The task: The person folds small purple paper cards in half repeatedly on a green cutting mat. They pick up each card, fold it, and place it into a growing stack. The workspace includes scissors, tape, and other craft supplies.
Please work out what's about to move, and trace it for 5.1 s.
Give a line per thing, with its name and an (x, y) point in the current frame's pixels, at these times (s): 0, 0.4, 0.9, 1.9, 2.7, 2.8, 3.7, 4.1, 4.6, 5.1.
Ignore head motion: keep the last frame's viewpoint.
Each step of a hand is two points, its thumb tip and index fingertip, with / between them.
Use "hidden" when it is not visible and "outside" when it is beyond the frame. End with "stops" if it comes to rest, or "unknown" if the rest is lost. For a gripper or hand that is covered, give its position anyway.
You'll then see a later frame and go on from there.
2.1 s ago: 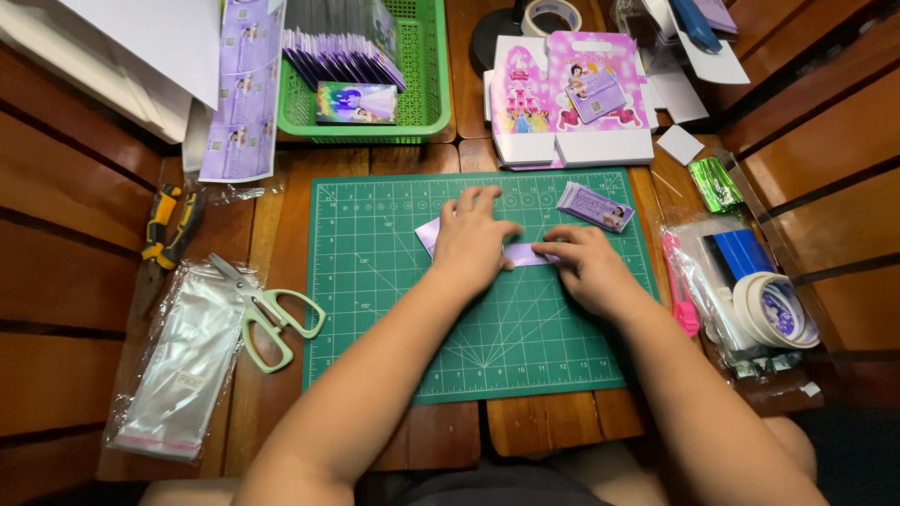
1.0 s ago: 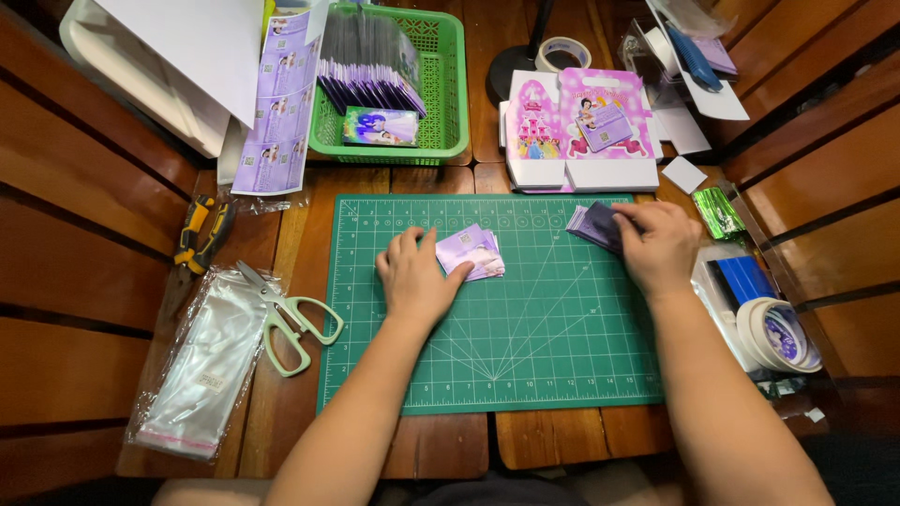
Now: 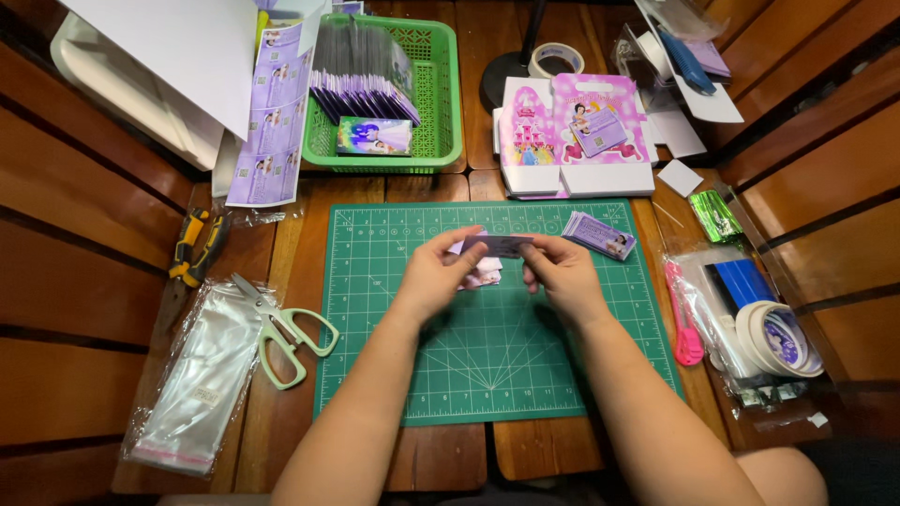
small purple paper card: (496, 246) (501, 251) (495, 262) (505, 261) (540, 273) (539, 274) (537, 278) (541, 278) (543, 278) (535, 277)
left hand: (490, 248)/(483, 230) (509, 264)/(502, 254) (497, 256)/(494, 242) (498, 254)/(498, 244) (529, 273)/(529, 268) (529, 274)/(528, 270) (534, 287)/(537, 269) (530, 286)/(532, 271) (533, 288)/(534, 273) (516, 288)/(517, 263)
right hand: (520, 247)/(516, 237) (517, 263)/(517, 253) (510, 259)/(515, 242) (519, 258)/(523, 243) (560, 269)/(557, 258) (558, 271)/(555, 261) (544, 283)/(551, 270) (564, 285)/(553, 269) (566, 285)/(554, 269) (558, 292)/(547, 276)

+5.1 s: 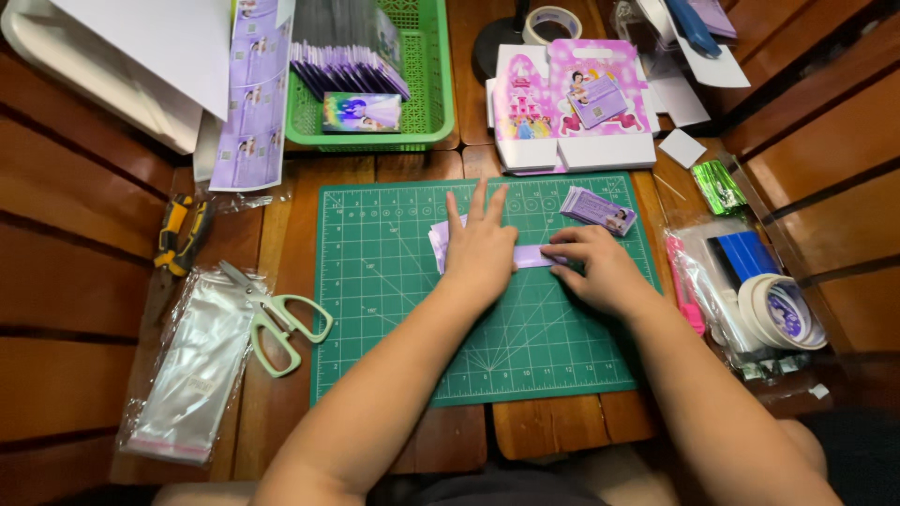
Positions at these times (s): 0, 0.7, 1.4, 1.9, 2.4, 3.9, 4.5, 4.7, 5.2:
small purple paper card: (532, 256) (583, 207) (600, 209) stops
small purple paper card: (443, 240) (443, 240) (458, 230) (482, 229) (496, 227) (524, 251) (536, 255) stops
left hand: (512, 267)/(512, 241) (489, 238)/(474, 215) (455, 234)/(446, 226) (489, 232)/(488, 217) (498, 231)/(485, 193) (517, 253)/(519, 238) (529, 257)/(524, 249) (528, 257)/(529, 253) (527, 267)/(531, 249)
right hand: (555, 270)/(544, 253) (579, 224)/(578, 217) (562, 203)/(565, 195) (513, 232)/(506, 219) (511, 232)/(516, 208) (549, 248)/(548, 234) (552, 252)/(549, 242) (554, 252)/(547, 248) (543, 263)/(547, 246)

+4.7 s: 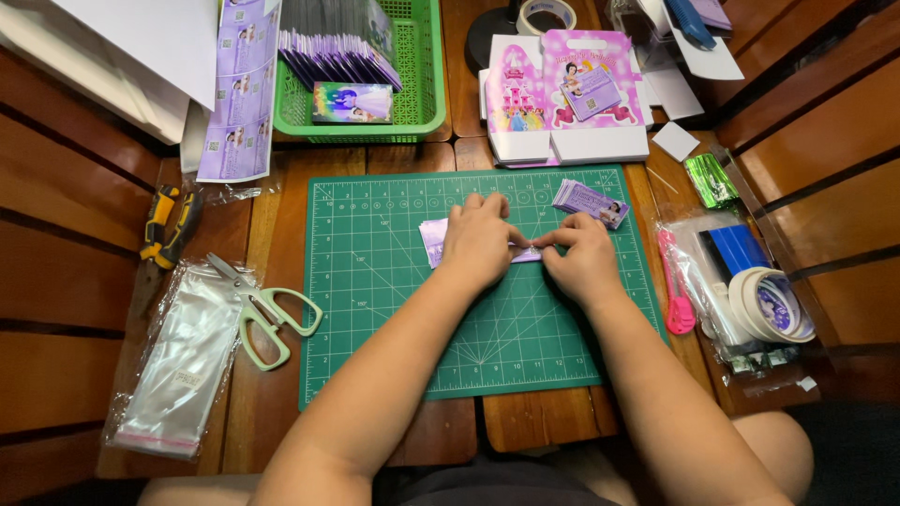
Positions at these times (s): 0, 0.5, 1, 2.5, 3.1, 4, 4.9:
small purple paper card: (525, 253) (521, 253) (532, 254) (525, 241) (584, 204) stops
small purple paper card: (436, 239) (436, 239) (436, 239) (436, 239) (436, 239) (450, 243) (482, 219)
left hand: (520, 252)/(521, 248) (519, 263)/(523, 244) (521, 262)/(521, 246) (511, 232)/(500, 244) (433, 259)/(411, 225) (435, 235)/(433, 228) (489, 231)/(486, 217)
right hand: (546, 247)/(539, 243) (535, 258)/(539, 241) (555, 260)/(540, 244) (529, 247)/(527, 241) (597, 195)/(597, 191) (475, 236)/(479, 218) (508, 232)/(512, 220)

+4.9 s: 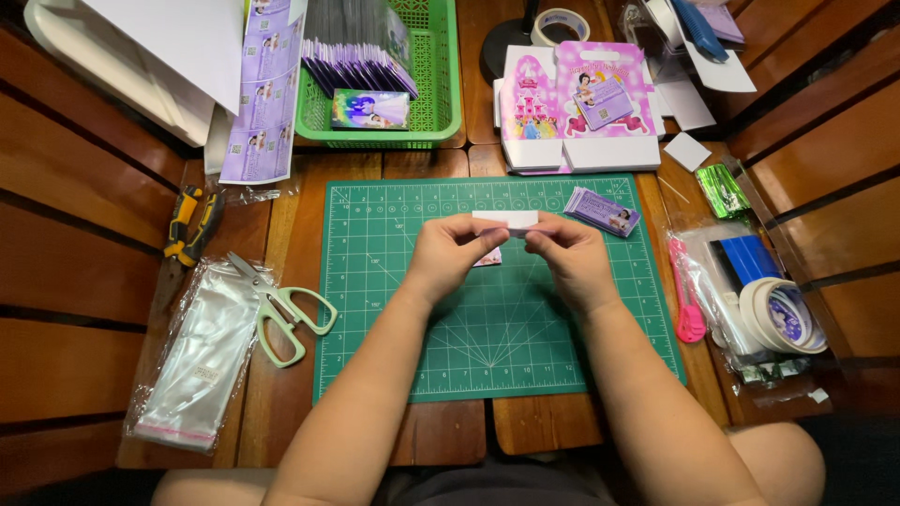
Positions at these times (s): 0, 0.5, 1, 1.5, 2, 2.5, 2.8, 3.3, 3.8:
small purple paper card: (505, 222) (510, 232) (512, 233) (512, 234) (515, 232) (542, 254) stops
left hand: (506, 235)/(503, 221) (504, 231)/(504, 212) (499, 229)/(500, 215) (495, 232)/(496, 215) (498, 230)/(497, 215) (524, 253)/(527, 238) (533, 254)/(535, 249) (535, 255)/(540, 249) (540, 267)/(541, 252)
right hand: (524, 237)/(527, 225) (517, 232)/(527, 211) (524, 232)/(532, 210) (532, 230)/(535, 216) (534, 233)/(535, 218) (564, 255)/(563, 241) (569, 256)/(564, 244) (567, 255)/(562, 249) (548, 266)/(557, 252)

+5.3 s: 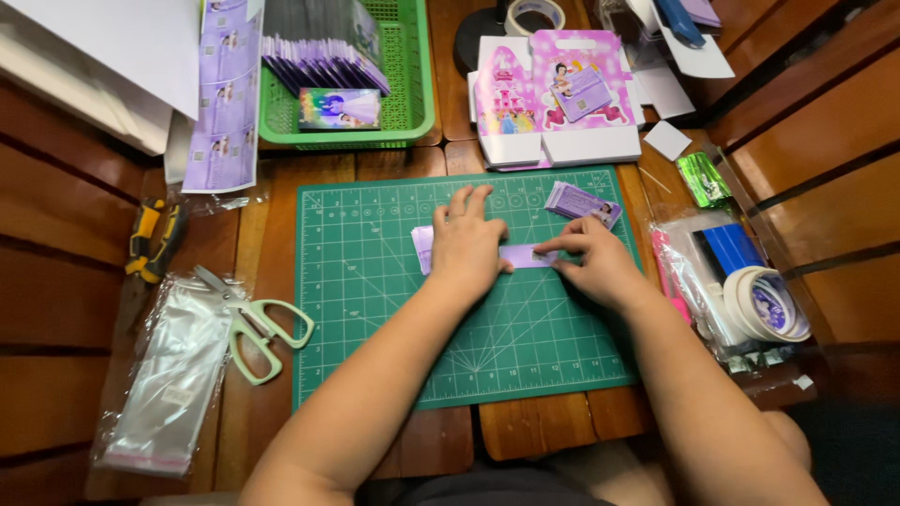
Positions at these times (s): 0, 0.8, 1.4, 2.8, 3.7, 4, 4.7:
small purple paper card: (525, 256) (553, 207) (575, 204) (585, 207) stops
small purple paper card: (425, 246) (425, 246) (425, 246) (455, 243) (458, 258) (464, 265) (508, 259)
left hand: (508, 269)/(502, 238) (496, 208)/(486, 221) (438, 266)/(422, 229) (483, 244)/(474, 231) (473, 236)/(471, 226) (473, 247)/(474, 233) (497, 247)/(498, 238)
right hand: (554, 266)/(540, 246) (559, 215)/(554, 213) (589, 196)/(588, 189) (495, 249)/(495, 234) (491, 241)/(495, 221) (496, 247)/(502, 229) (531, 245)/(531, 231)

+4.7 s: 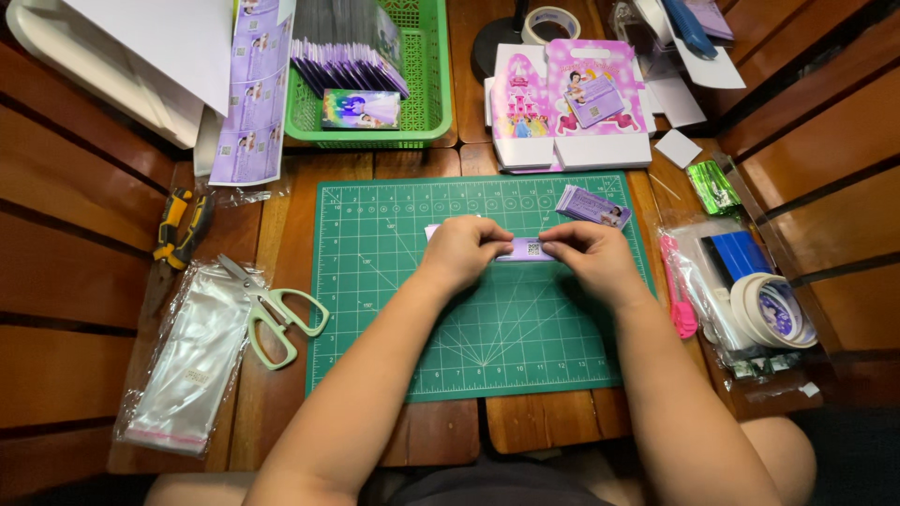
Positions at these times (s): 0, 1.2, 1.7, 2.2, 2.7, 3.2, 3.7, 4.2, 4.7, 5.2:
small purple paper card: (525, 249) (531, 256) (528, 258) (540, 255) (532, 259) (531, 257) (540, 257) (589, 211) stops
small purple paper card: hidden (441, 243) (441, 243) (441, 243) (441, 243) (441, 243) (441, 243) (441, 243) (453, 247) (471, 252)
left hand: (509, 247)/(511, 239) (524, 262)/(524, 250) (521, 266)/(522, 250) (541, 260)/(526, 255) (520, 270)/(521, 251) (519, 271)/(507, 253) (524, 245)/(510, 254) (452, 266)/(430, 228) (456, 241)/(452, 231) (467, 242)/(467, 232)
right hand: (543, 246)/(543, 232) (535, 262)/(539, 245) (546, 264)/(543, 248) (558, 265)/(543, 250) (559, 265)/(542, 249) (560, 272)/(546, 252) (541, 265)/(543, 254) (608, 202)/(606, 195) (517, 235)/(516, 213) (511, 235)/(512, 232)

